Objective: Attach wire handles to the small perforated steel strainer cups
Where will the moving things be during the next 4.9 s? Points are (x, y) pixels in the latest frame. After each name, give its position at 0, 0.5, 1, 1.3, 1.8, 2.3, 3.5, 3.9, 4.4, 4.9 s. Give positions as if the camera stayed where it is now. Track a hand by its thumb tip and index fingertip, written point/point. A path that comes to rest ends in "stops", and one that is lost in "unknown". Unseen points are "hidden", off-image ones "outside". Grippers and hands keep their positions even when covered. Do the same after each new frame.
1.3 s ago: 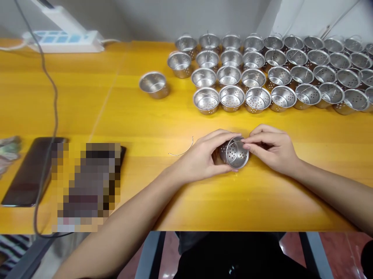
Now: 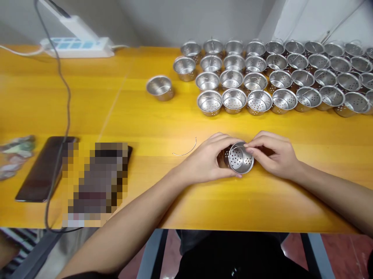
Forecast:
perforated steel strainer cup: (239, 157) (238, 153) (174, 96) (185, 92) (182, 81) (184, 80) (188, 81) stops
perforated steel strainer cup: (160, 88) (160, 88) (160, 88) (160, 88) hidden hidden (168, 88) (159, 88) (238, 170) (238, 169)
left hand: (246, 181)/(247, 145) (245, 178)/(245, 144) (191, 106)/(165, 80) (200, 99)/(180, 84) (194, 92)/(175, 67) (192, 93)/(178, 64) (193, 77)/(178, 69) (172, 99)/(155, 74) (237, 183)/(250, 148) (181, 154)/(180, 138)
right hand: (247, 149)/(243, 151) (246, 152)/(243, 155) (247, 148)/(246, 151) (247, 149)/(245, 153) (246, 150)/(245, 154) (246, 150)/(244, 154) (245, 151)/(243, 155) (246, 151)/(244, 155) (245, 145)/(244, 145) (247, 131)/(247, 133)

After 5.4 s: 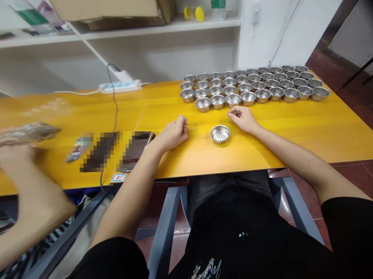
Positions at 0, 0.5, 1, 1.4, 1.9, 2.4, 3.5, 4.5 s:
thin curved wire handle: (191, 128) (220, 105) (221, 111) (222, 116) (222, 113) (223, 121) (221, 127) (222, 128)
left hand: (186, 137)/(184, 127) (219, 112)/(210, 103) (219, 118)/(212, 109) (221, 121)/(213, 114) (219, 119)/(214, 112) (221, 122)/(217, 121) (219, 128)/(216, 127) (222, 124)/(226, 124)
right hand: (227, 115)/(228, 117) (229, 106)/(228, 100) (226, 110)/(224, 98) (226, 114)/(225, 115) (229, 114)/(230, 115) (227, 121)/(228, 119) (225, 129)/(227, 129) (220, 135)/(226, 131)

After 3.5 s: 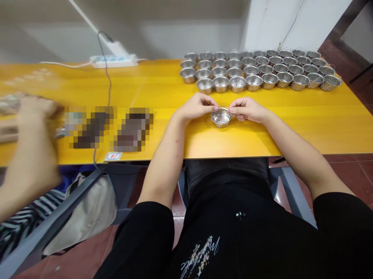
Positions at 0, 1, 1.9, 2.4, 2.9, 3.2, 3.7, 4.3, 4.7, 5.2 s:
left hand: (220, 112)/(217, 111) (224, 108)/(228, 109) (223, 111)/(223, 111) (226, 110)/(223, 111) (224, 111)/(222, 111) (223, 111)/(221, 110) (223, 109)/(223, 111) (224, 112)/(224, 112) (224, 111)/(225, 112) (226, 110)/(226, 109)
right hand: (227, 112)/(229, 113) (222, 117)/(227, 115) (223, 116)/(226, 115) (223, 116)/(225, 115) (221, 116)/(224, 114) (220, 116)/(224, 114) (218, 114)/(226, 113) (219, 114)/(226, 113) (217, 113)/(227, 113) (214, 114)/(225, 112)

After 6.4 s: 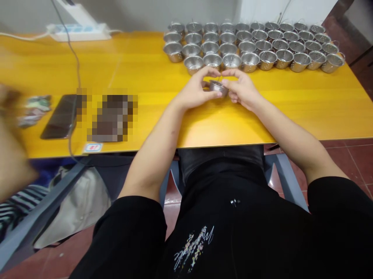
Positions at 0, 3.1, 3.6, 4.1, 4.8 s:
left hand: (224, 98)/(219, 79) (104, 47)/(103, 14) (220, 102)/(217, 69) (225, 109)/(225, 80) (226, 110)/(226, 83)
right hand: (214, 78)/(223, 75) (214, 85)/(223, 91) (215, 82)/(226, 91) (214, 86)/(231, 94) (216, 88)/(232, 95)

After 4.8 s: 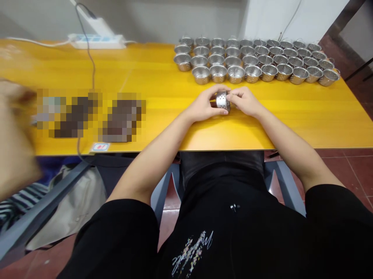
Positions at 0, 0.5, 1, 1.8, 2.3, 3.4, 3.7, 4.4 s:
left hand: (230, 117)/(230, 92) (227, 113)/(223, 90) (229, 117)/(225, 89) (228, 119)/(228, 90) (229, 119)/(227, 90) (228, 105)/(222, 97) (226, 100)/(220, 101) (224, 92)/(204, 101)
right hand: (220, 96)/(235, 103) (222, 93)/(228, 93) (225, 98)/(225, 96) (224, 99)/(227, 96) stops

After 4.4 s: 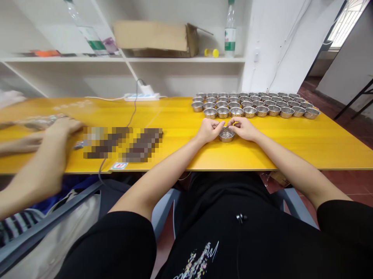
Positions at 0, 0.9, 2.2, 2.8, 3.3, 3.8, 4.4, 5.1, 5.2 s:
left hand: (227, 122)/(212, 130) (228, 123)/(212, 131) (228, 121)/(216, 124) (228, 124)/(218, 125) (227, 129)/(220, 133) (227, 127)/(220, 135) (225, 127)/(219, 134) (229, 130)/(221, 138) (230, 132)/(219, 138)
right hand: (228, 129)/(229, 128) (229, 126)/(229, 125) (228, 125)/(225, 125) (229, 127)/(227, 126) (228, 127)/(224, 125) (229, 130)/(226, 130) (226, 134)/(226, 136) (225, 127)/(226, 130) (225, 127)/(225, 130)

